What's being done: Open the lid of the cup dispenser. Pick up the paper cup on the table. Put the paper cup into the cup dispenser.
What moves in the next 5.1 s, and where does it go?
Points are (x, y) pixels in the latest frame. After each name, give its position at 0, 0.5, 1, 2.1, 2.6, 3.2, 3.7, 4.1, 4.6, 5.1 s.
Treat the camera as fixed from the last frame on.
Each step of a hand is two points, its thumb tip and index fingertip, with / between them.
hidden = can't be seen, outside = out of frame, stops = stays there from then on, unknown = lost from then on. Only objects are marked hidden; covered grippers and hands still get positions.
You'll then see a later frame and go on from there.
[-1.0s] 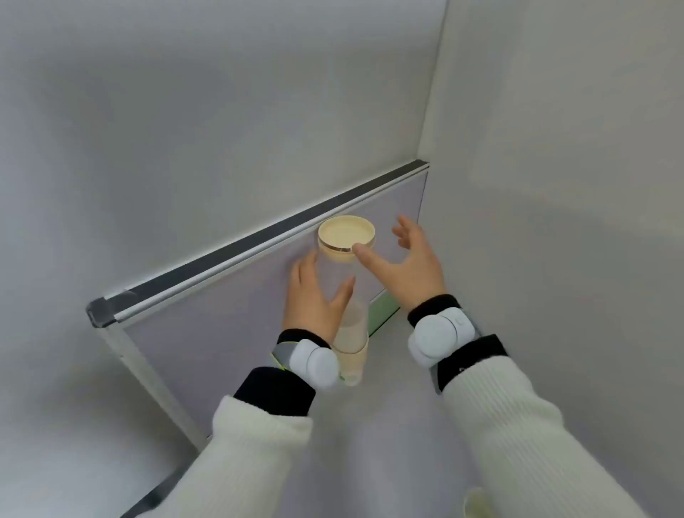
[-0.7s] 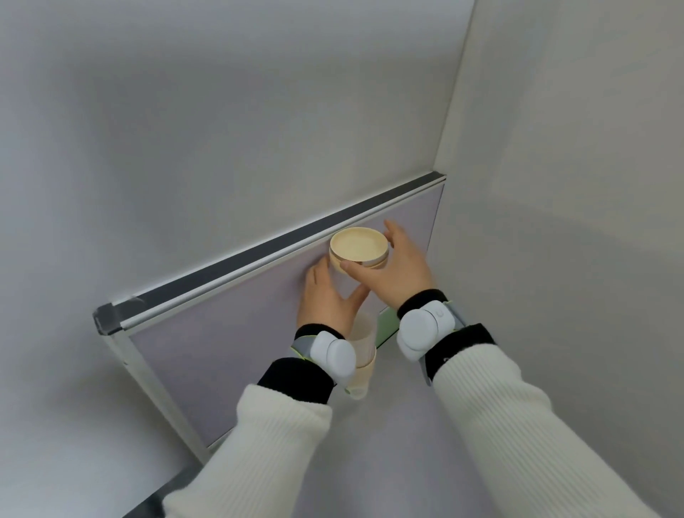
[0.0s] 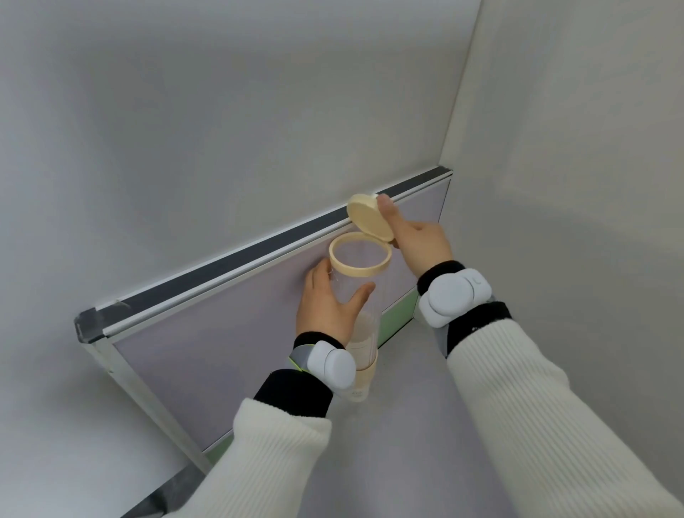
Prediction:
round beige dispenser lid: (370, 217) (389, 213) stops
stack of white paper cups: outside outside outside outside outside (458, 467) (423, 319) (387, 173) (366, 213) (363, 244)
left hand: (372, 283)/(337, 257) (374, 285)/(336, 259) (375, 288)/(338, 260) outside/(490, 515) outside (451, 489)/(443, 433) (421, 317)/(400, 275) (387, 160)/(359, 126) (363, 221)/(346, 192) (361, 248)/(346, 219)
right hand: (379, 196)/(390, 247) (412, 187)/(392, 228) (438, 199)/(406, 233) outside outside (460, 498)/(488, 461) (435, 323)/(456, 280) (402, 166)/(422, 124) (372, 222)/(387, 182) (369, 250)/(383, 219)

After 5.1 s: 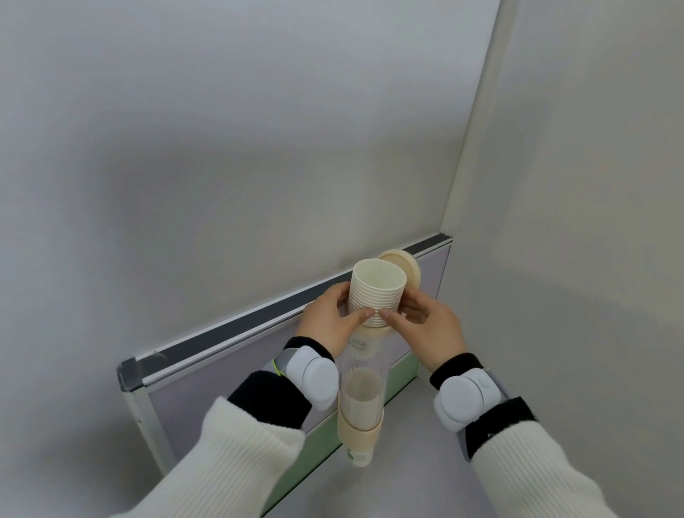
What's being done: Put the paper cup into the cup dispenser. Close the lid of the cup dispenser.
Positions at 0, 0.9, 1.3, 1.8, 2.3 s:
round beige dispenser lid: (401, 268) (401, 268) (395, 275) (373, 290) (369, 305)
stack of white paper cups: (374, 304) (364, 372) stops
left hand: (373, 308)/(359, 280) (366, 336)/(341, 300) (375, 340)/(354, 306) stops
right hand: (380, 311)/(392, 282) (388, 309)/(404, 280) (420, 262)/(410, 271) (386, 294)/(378, 289) (375, 324)/(364, 314)

